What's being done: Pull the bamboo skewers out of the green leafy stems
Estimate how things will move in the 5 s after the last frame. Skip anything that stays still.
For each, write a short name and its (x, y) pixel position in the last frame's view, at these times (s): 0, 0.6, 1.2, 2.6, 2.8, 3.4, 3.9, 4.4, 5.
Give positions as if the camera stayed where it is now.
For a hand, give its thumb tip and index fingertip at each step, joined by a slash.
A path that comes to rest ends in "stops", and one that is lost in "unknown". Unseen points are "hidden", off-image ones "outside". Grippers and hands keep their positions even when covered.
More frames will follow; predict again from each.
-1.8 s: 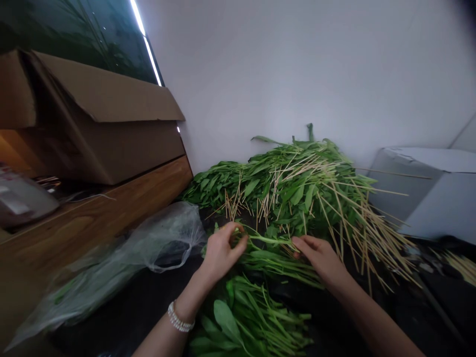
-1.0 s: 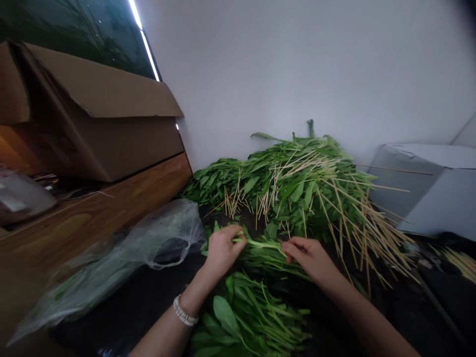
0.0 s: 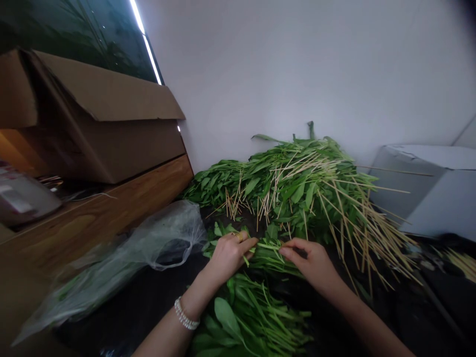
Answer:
green leafy stem: (266, 246) (272, 232) (266, 242) (287, 233) (287, 233) (267, 245) (296, 250) hidden hidden
green leafy stem: hidden hidden hidden hidden hidden hidden hidden (270, 256) (273, 201)
handful of leafy shoots: (242, 254) (207, 222) (240, 253) (216, 224) (225, 231) (241, 249) (213, 228) (209, 225) (202, 225)
left hand: (251, 249)/(257, 243) (216, 216)/(221, 218) (254, 243)/(255, 236) (227, 219)/(228, 223) (239, 228)/(236, 228) (263, 257)/(259, 246) (227, 225)/(225, 237) (228, 222)/(218, 231) (217, 214)/(218, 208)
right hand: (281, 249)/(281, 254) (288, 240)/(286, 251) (281, 248)/(280, 261) (295, 240)/(292, 237) (294, 240)/(292, 238) (277, 250)/(273, 249) (307, 259)/(306, 266) (302, 260)/(298, 264) (315, 228)/(312, 224)

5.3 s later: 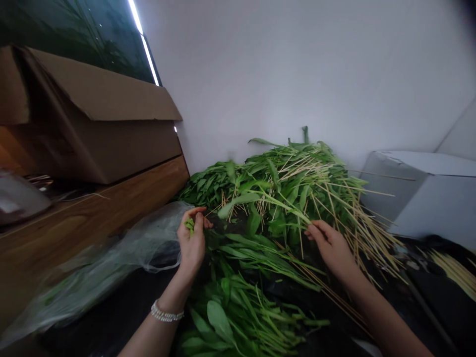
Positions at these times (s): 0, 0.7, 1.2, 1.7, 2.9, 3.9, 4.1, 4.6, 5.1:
green leafy stem: (268, 200) (260, 214) (259, 221) (255, 230) (257, 232) (257, 231) (256, 235) (266, 226) (258, 237)
handful of leafy shoots: (190, 226) (185, 227) (216, 235) (207, 231) (217, 234) (222, 240) (222, 239) (189, 222) (222, 243)
left hand: (202, 213)/(204, 210) (199, 217)/(193, 209) (225, 225)/(228, 222) (213, 220)/(213, 214) (221, 231)/(226, 230) (232, 233)/(235, 225) (231, 232)/(232, 229) (202, 217)/(206, 217) (233, 235)/(236, 230)
right hand: (309, 228)/(305, 229) (304, 232)/(301, 230) (300, 236)/(296, 232) (297, 238)/(293, 238) (295, 239)/(291, 238) (292, 241)/(287, 239) (288, 243)/(283, 242) (296, 238)/(293, 236) (286, 244)/(283, 242)

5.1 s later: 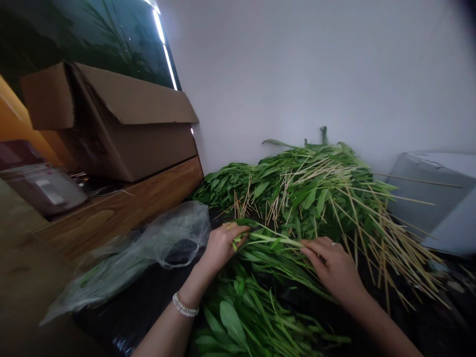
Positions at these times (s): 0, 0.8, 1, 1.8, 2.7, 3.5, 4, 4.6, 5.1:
green leafy stem: (272, 239) (270, 239) (274, 232) (272, 245) (281, 233) (273, 247) (270, 247) (275, 253) (274, 254)
handful of leafy shoots: (236, 243) (221, 227) (211, 223) (245, 252) (209, 224) (251, 256) (243, 244) (252, 260) (255, 262)
left hand: (246, 236)/(250, 230) (230, 225)/(234, 225) (220, 214)/(224, 215) (254, 247)/(258, 244) (219, 216)/(223, 218) (262, 249)/(267, 243) (245, 236)/(250, 237) (263, 251)/(272, 242) (264, 256)/(267, 250)
right hand: (303, 248)/(298, 246) (303, 248)/(298, 247) (309, 244)/(304, 243) (295, 255)/(290, 250) (306, 245)/(301, 243) (290, 257)/(284, 252) (290, 256)/(285, 254) (288, 259)/(282, 255) (286, 259)/(280, 252)

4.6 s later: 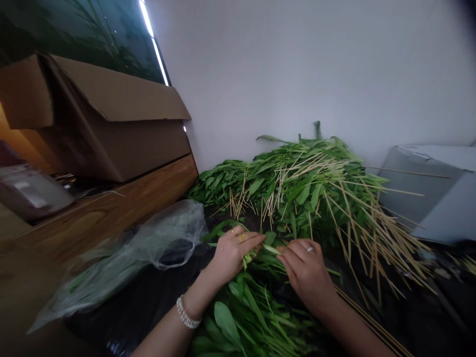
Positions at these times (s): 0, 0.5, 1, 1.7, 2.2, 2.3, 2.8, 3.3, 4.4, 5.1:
green leafy stem: (269, 249) (269, 250) (279, 236) (265, 237) (273, 251) (273, 251) (267, 249) (280, 250) hidden hidden
handful of leafy shoots: (247, 257) (250, 259) (216, 226) (250, 260) (257, 267) (257, 266) (253, 261) (223, 231) (245, 292) (255, 327)
left hand: (258, 248)/(266, 238) (259, 253)/(262, 247) (228, 221)/(233, 224) (262, 249)/(268, 242) (269, 258)/(279, 250) (270, 256)/(277, 250) (266, 256)/(268, 253) (235, 221)/(240, 224) (272, 281)/(274, 278) outside/(304, 337)
right hand: (282, 255)/(277, 251) (281, 255)/(275, 248) (293, 245)/(288, 244) (280, 249)/(277, 259) (277, 256)/(278, 272) (278, 258)/(275, 268) (274, 255)/(271, 266) (283, 258)/(273, 257) (321, 313)/(316, 311) (336, 297)/(335, 297)

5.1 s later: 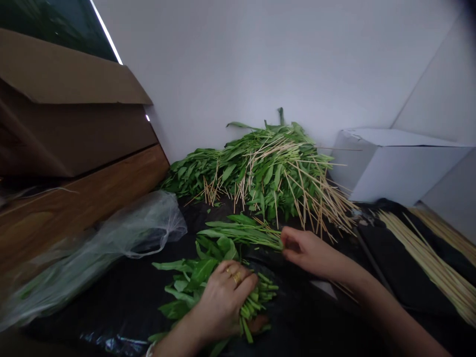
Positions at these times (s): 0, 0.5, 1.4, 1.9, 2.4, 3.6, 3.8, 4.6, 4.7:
left hand: (265, 318)/(262, 285) (261, 312)/(262, 287) (227, 317)/(250, 255) (228, 318)/(254, 263) (226, 317)/(253, 259) (238, 347)/(239, 266) (232, 299)/(245, 261) (233, 314)/(239, 267) (231, 299)/(241, 262)
right hand: (287, 252)/(286, 252) (267, 278)/(263, 276) (276, 253)/(275, 251) (255, 242)/(252, 243) (289, 280)/(286, 280) (255, 237)/(252, 236) (257, 238)/(255, 236) (182, 261)/(174, 254) (237, 236)/(231, 235)

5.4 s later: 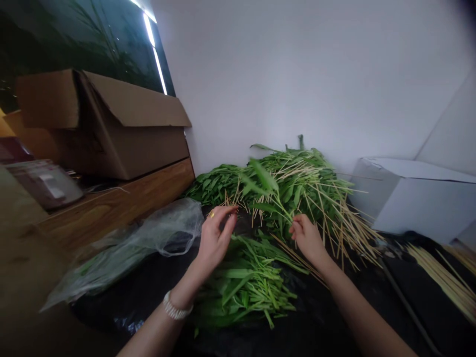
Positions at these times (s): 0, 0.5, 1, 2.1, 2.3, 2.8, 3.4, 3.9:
green leafy stem: (269, 194) (262, 206) (261, 229) (263, 230) (264, 234) (260, 232) (276, 226) (267, 231)
left hand: (235, 219)/(240, 210) (247, 220)/(250, 217) (256, 231)/(263, 224) (257, 231)/(259, 220) (257, 234)/(262, 227) (250, 229)/(253, 229) (219, 206)/(225, 210) (266, 241)/(274, 232)
right hand: (294, 223)/(291, 223) (284, 232)/(283, 232) (279, 239)/(275, 232) (278, 239)/(275, 242) (275, 241)/(273, 241) (275, 241)/(272, 245) (285, 232)/(280, 240) (276, 239)/(273, 246)

